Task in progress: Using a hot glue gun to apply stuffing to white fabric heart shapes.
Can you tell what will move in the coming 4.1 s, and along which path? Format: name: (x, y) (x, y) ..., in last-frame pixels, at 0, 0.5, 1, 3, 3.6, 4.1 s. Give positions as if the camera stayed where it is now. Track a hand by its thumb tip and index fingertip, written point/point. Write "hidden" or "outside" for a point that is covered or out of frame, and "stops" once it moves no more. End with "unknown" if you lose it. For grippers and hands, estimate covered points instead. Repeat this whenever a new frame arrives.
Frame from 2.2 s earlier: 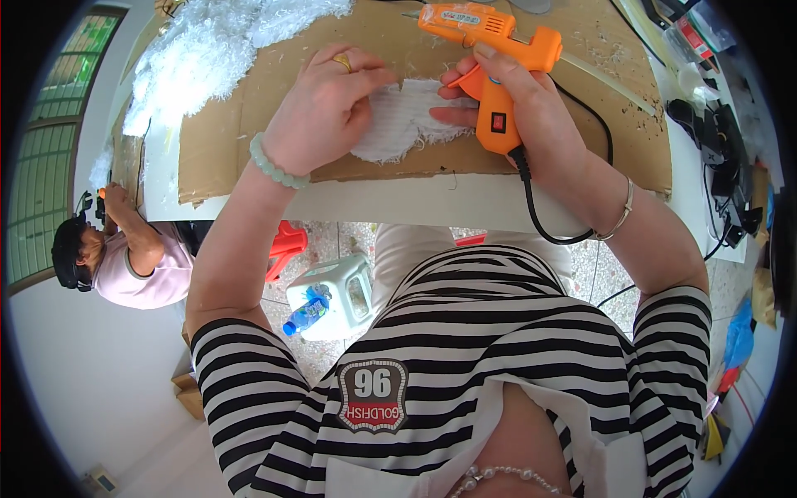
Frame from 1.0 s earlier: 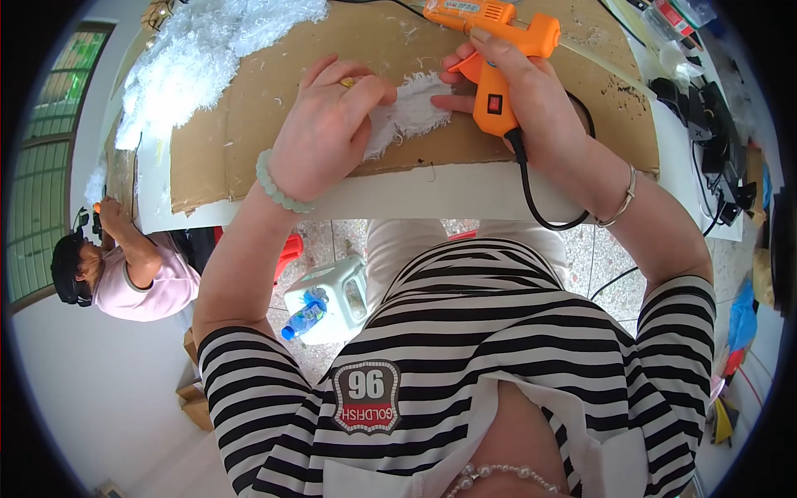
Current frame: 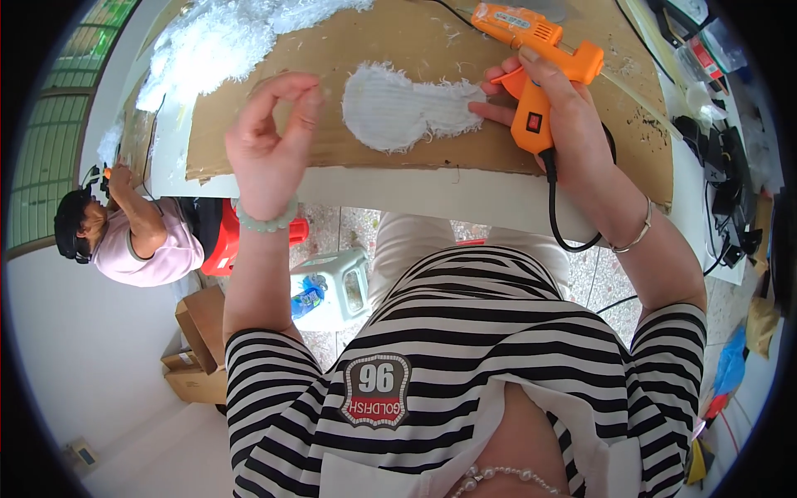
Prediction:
orange hot glue gun: (538, 57) (504, 45) (458, 49) (448, 88) (437, 79) (438, 86)
white fluffy fabric heart piece: (406, 108) (389, 111) (394, 110) (380, 115) stops
left hand: (322, 106)/(329, 94) (325, 96)/(330, 87) (354, 82)/(361, 75) (435, 191)/(425, 152) stops
right hand: (527, 50)/(502, 66) (492, 43)/(464, 57) (439, 47)/(423, 61) (434, 122)/(429, 100) (426, 106)/(435, 106) (435, 115)/(450, 117)

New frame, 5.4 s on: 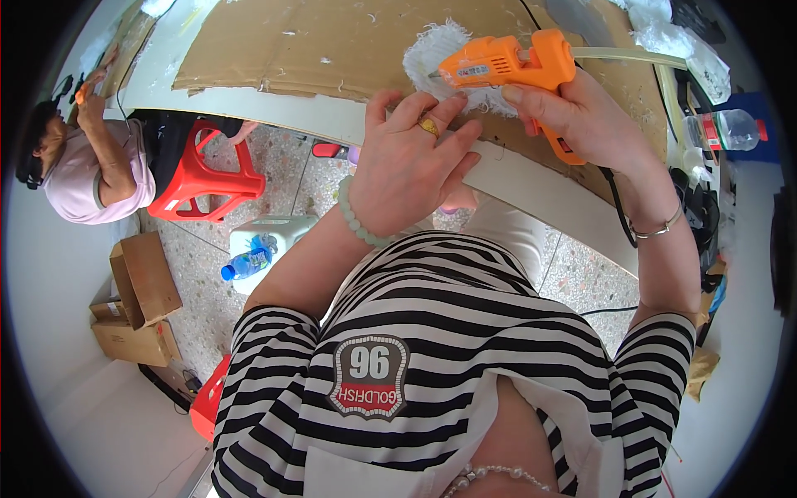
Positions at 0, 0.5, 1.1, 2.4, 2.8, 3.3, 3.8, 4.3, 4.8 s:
orange hot glue gun: (521, 72) (518, 73) (546, 58) (575, 69) (566, 70) (574, 74) (584, 88) (589, 108) (572, 106)
white fluffy fabric heart piece: (451, 71) (454, 70) (465, 76) (474, 76) (479, 77) (484, 78) (498, 83) (492, 85) (479, 76)
left hand: (467, 158)/(474, 127) (467, 156)/(467, 126) (427, 139)/(430, 113) (411, 53)/(412, 51) (384, 67)/(384, 62) (405, 62)/(406, 56) (383, 44)/(398, 31) (433, 116)/(450, 87) (432, 109)/(448, 89)
right hand: (506, 92)/(513, 97) (501, 94)/(507, 107) (539, 66)/(520, 76) (574, 51)/(534, 54) (563, 46)/(533, 50) (571, 49)/(538, 47) (584, 88)/(549, 89) (590, 122)/(563, 108) (565, 118)/(548, 109)

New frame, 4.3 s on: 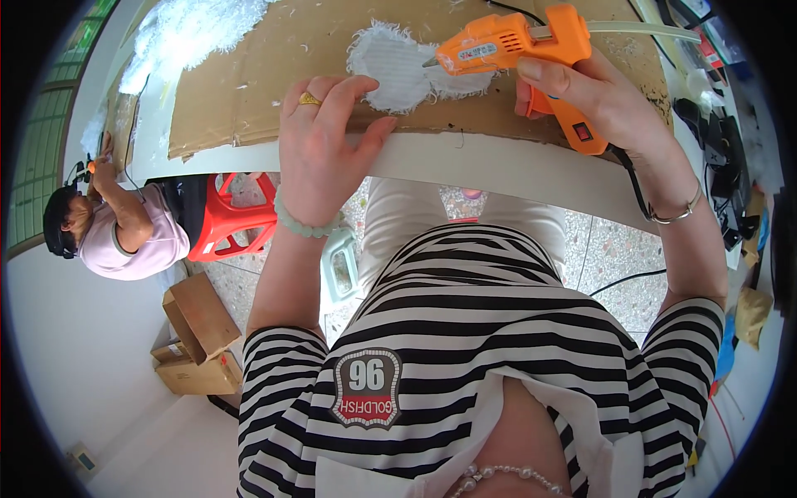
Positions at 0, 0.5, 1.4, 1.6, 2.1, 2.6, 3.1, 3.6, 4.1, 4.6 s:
orange hot glue gun: (529, 52) (514, 57) (492, 54) (489, 57) (485, 59) (445, 50) (453, 50) (557, 21) (506, 7) (496, 11)
white fluffy fabric heart piece: (408, 70) (398, 65) (392, 65) (394, 65) (392, 65) (378, 57) (378, 59) (405, 64) (411, 61) (404, 57)
left hand: (380, 119)/(378, 86) (375, 112)/(384, 88) (332, 70)/(366, 58) (337, 71)/(369, 61) (337, 68)/(369, 58) (329, 60)/(361, 52) (326, 59)/(359, 54) (331, 76)/(347, 55) (383, 84)/(384, 74) (384, 97)/(383, 79)
right hand: (529, 67)/(507, 62) (503, 74)/(494, 70) (479, 76)/(497, 91) (478, 81)/(495, 95) (475, 85)/(500, 100) (429, 75)/(461, 90) (440, 79)/(471, 90) outside/(533, 36) outside outside/(453, 7)

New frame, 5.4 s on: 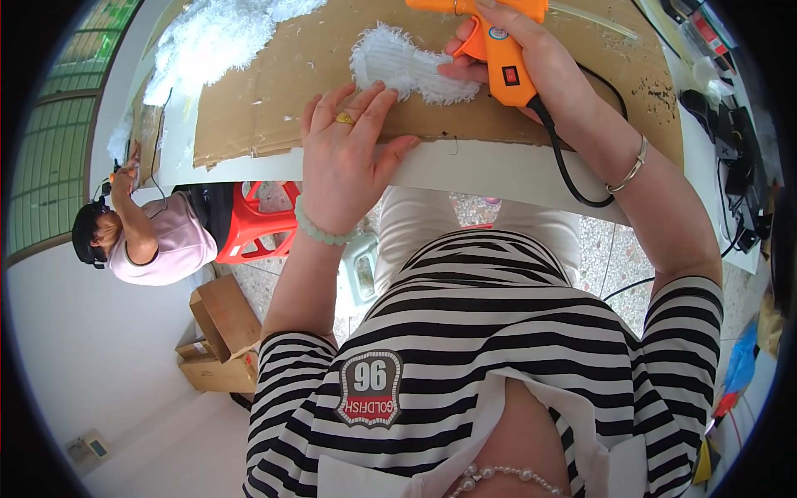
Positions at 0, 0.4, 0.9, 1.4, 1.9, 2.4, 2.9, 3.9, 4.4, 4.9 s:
orange hot glue gun: (496, 19) (496, 21) (494, 21) (496, 21) (495, 22) (492, 21) (498, 22) (506, 12) (594, 41) (566, 80)
white fluffy fabric heart piece: (406, 67) (409, 69) (415, 67) (409, 67) (409, 69) (409, 67) (416, 66) (414, 67) (424, 67) (430, 68)
left hand: (407, 137)/(389, 92) (337, 108)/(318, 83) (414, 119)/(405, 80) (333, 69)/(326, 43) (347, 86)/(345, 55) (372, 78)/(379, 65) (281, 25)/(277, 22) (342, 39)/(330, 38) (388, 79)/(411, 67) (395, 81)/(415, 71)
right hand: (484, 1)/(457, 18) (482, 0)/(455, 22) (484, 4)/(457, 28) (478, 2)/(454, 28) (487, 5)/(461, 27) (478, 2)/(458, 29) (483, 6)/(459, 39) outside/(458, 28) (591, 34)/(555, 49) (553, 103)/(550, 99)

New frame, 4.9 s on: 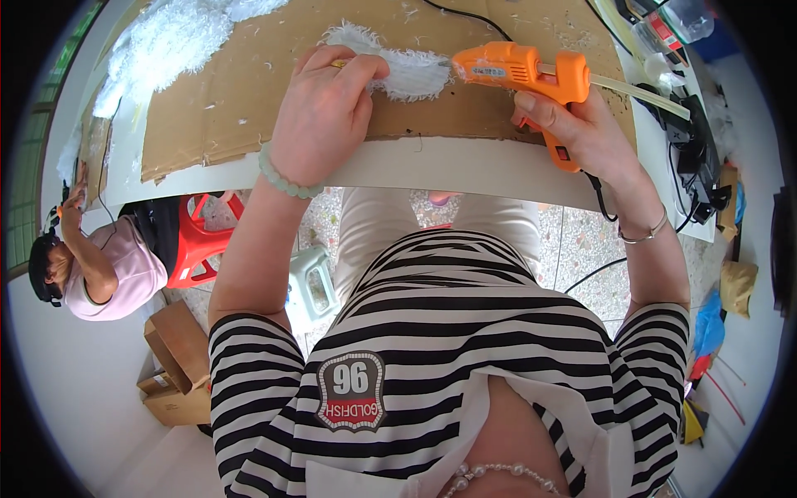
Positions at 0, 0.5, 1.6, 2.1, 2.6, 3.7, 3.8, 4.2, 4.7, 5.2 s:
orange hot glue gun: (530, 78) (528, 80) (496, 85) (492, 78) (513, 81) (541, 31) (541, 31) (540, 42) (539, 42) (534, 41)
left hand: (357, 82)/(380, 71) (358, 86)/(380, 72) (363, 82)/(381, 74) (362, 83)/(382, 73) (362, 79)/(380, 71) (382, 80)/(380, 76) (382, 79)/(380, 75) (409, 86)/(410, 73) (382, 71)/(392, 56) (382, 47)/(395, 34)
right hand: (519, 100)/(513, 97) (515, 103)/(517, 104) (484, 117)/(490, 106) (480, 107)/(485, 102) (504, 110)/(510, 105) outside/(515, 21) outside/(514, 21) outside/(511, 27) outside/(501, 9) outside/(489, 4)

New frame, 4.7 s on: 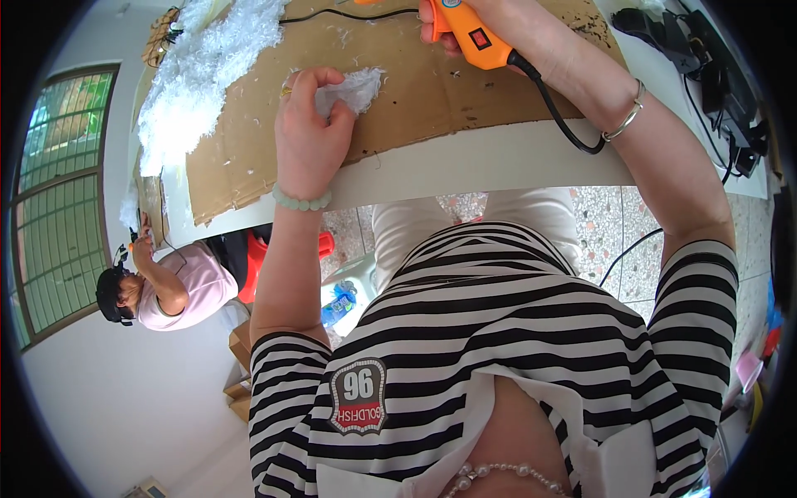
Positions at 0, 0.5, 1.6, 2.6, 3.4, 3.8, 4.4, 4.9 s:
orange hot glue gun: (458, 11) (457, 11) (459, 16) (462, 16) (458, 14) outside outside outside
left hand: (337, 100)/(338, 85) (324, 82)/(330, 65) (353, 121)/(370, 109) (291, 115)/(288, 107) (316, 101)/(311, 99) (286, 92)/(302, 82) (313, 97)/(325, 84) (269, 83)/(263, 73)
right hand: outside outside outside outside/(421, 6) outside/(417, 12) outside/(418, 9) outside/(423, 9) outside/(425, 8)

